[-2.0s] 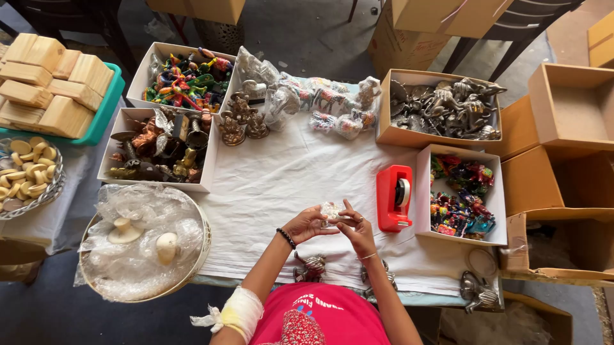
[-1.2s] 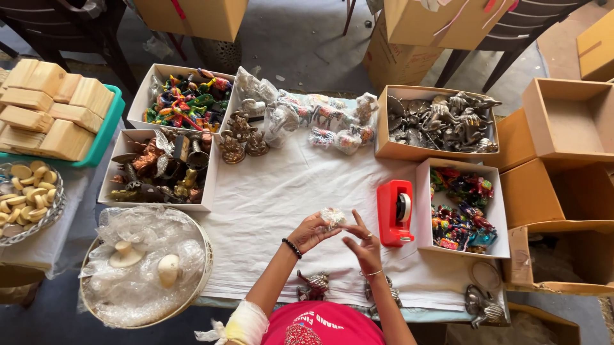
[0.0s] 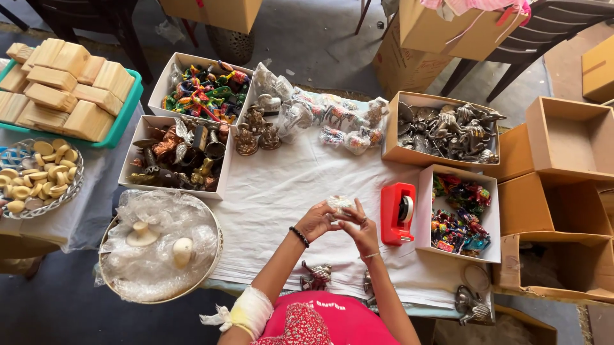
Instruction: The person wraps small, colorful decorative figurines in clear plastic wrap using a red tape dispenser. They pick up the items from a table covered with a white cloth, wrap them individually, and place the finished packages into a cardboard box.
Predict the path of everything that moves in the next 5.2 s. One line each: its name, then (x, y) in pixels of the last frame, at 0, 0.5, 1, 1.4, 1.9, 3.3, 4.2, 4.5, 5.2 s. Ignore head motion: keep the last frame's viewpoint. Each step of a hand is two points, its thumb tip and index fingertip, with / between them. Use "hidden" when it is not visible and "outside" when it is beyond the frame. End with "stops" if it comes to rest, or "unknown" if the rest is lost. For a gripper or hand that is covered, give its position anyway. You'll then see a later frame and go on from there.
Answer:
small pale figurine wrapped in plastic: (339, 205) (339, 209) (335, 211) (336, 208) (340, 209) hidden (316, 226) (326, 212) (340, 208)
left hand: (334, 210)/(340, 200) (339, 217)/(345, 201) (329, 204)/(336, 199) (329, 202)/(339, 196) (336, 206)/(345, 199) (330, 222)/(331, 222) (311, 209)/(325, 211) (322, 209)/(328, 193) (336, 213)/(345, 196)
right hand: (339, 224)/(343, 207) (342, 214)/(357, 194) (354, 225)/(353, 212) (344, 236)/(342, 226) (342, 225)/(343, 219) (333, 232)/(330, 230) (331, 220)/(333, 213) (336, 221)/(339, 211) (336, 214)/(359, 181)

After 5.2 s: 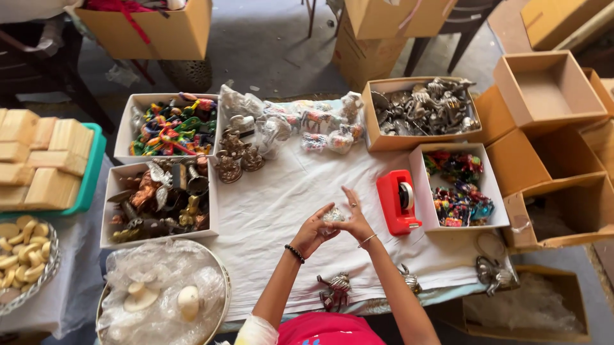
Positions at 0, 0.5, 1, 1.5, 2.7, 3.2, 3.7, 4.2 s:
small pale figurine wrapped in plastic: (332, 218) (326, 201) (328, 191) (307, 131) (297, 135) (297, 135) (300, 138) (300, 138)
left hand: (329, 225)/(334, 204) (320, 221)/(321, 197) (323, 219)/(307, 197) (297, 160)/(292, 145) (293, 160)/(275, 154) (290, 163)/(275, 155) (292, 160)/(270, 162) (282, 163)/(275, 158)
right hand: (329, 226)/(343, 187) (327, 232)/(359, 210) (326, 247)/(359, 210) (328, 249)/(360, 212) (326, 249)/(360, 212) (327, 250)/(361, 213) (330, 251)/(363, 212) (321, 238)/(343, 203)

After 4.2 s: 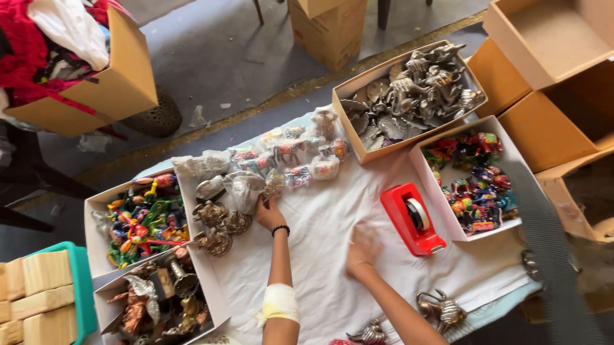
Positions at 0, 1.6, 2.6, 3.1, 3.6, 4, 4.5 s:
left hand: (272, 195)/(263, 193) (318, 277)/(320, 265) (259, 306)/(254, 298) (245, 336)/(243, 328) (271, 288)/(268, 279) (365, 247)/(366, 237) (295, 261)/(300, 258)
right hand: (339, 268)/(350, 220) (453, 200)/(448, 193) (583, 244)/(596, 236) unknown

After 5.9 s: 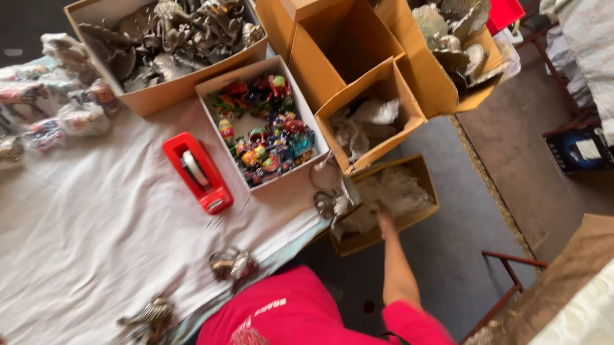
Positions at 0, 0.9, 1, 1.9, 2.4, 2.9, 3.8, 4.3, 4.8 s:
clear plastic wrap sheet: hidden (393, 207) (397, 207) (370, 221) (270, 203) (110, 221) (55, 205) (106, 244) (105, 244)
right hand: (372, 209)/(376, 202) (408, 209)/(408, 208) (414, 210)/(413, 207) (386, 230)/(368, 230) (400, 217)/(389, 211) (316, 238)/(300, 233) (79, 212)/(85, 207) (116, 250)/(110, 246) (121, 222)/(126, 218)

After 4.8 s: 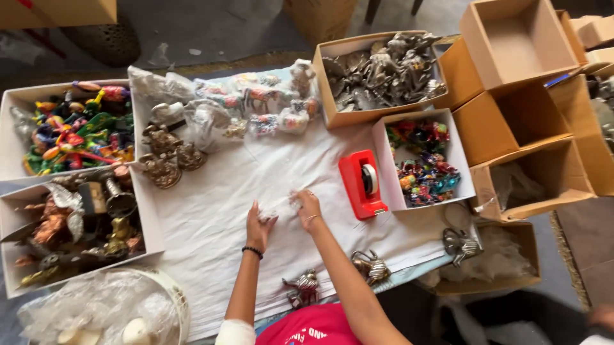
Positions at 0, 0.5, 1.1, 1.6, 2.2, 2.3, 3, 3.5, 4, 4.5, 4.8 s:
clear plastic wrap sheet: (279, 208) (286, 199) (289, 208) (284, 203) (282, 203) (292, 213) (295, 214) (274, 200) (295, 193) (290, 195) (286, 197)
left hand: (258, 206)/(262, 206) (266, 201)/(259, 197) (262, 211)/(253, 203) (218, 215)/(219, 208) (282, 197)/(285, 196) (285, 197)/(285, 194) (278, 201)/(270, 201) (262, 198)/(270, 192) (292, 213)/(294, 197) (283, 220)/(274, 191) (280, 220)/(263, 191)
right hand: (294, 194)/(295, 192) (305, 203)/(316, 188) (318, 199)/(332, 193) (332, 198)/(341, 194) (300, 222)/(310, 199) (300, 230)/(307, 203) (309, 207)/(318, 196) (303, 215)/(297, 200) (303, 208)/(305, 181) (312, 200)/(313, 185) (308, 197)/(306, 199)

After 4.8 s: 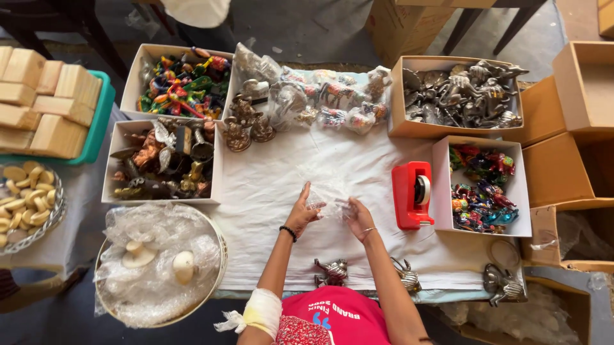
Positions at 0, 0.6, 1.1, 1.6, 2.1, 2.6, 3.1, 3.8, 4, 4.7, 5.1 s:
clear plastic wrap sheet: (329, 192) (316, 189) (335, 188) (323, 193) (336, 211) (320, 201) (320, 201) (320, 201) (320, 201) (320, 201) (335, 202)
small red and green painted figurine: hidden hidden hidden hidden hidden hidden hidden (333, 210) (346, 195) (329, 198) (328, 198)
left hand: (319, 211)/(309, 182) (308, 224)/(288, 199) (326, 198)/(333, 194) (327, 202)/(328, 188) (320, 198)/(317, 201) (335, 210)/(326, 189) (342, 215)/(325, 193) (343, 207)/(330, 184) (340, 210)/(321, 184) (334, 226)/(314, 191) (329, 201)/(324, 199)
right hand: (348, 198)/(345, 199) (338, 189)/(343, 187) (341, 190)/(347, 181) (331, 195)/(334, 201) (358, 216)/(359, 220) (424, 218)/(419, 218) (459, 196)/(455, 185) (340, 201)/(336, 202) (348, 189)/(342, 187) (333, 188)/(350, 179) (345, 198)/(355, 187)

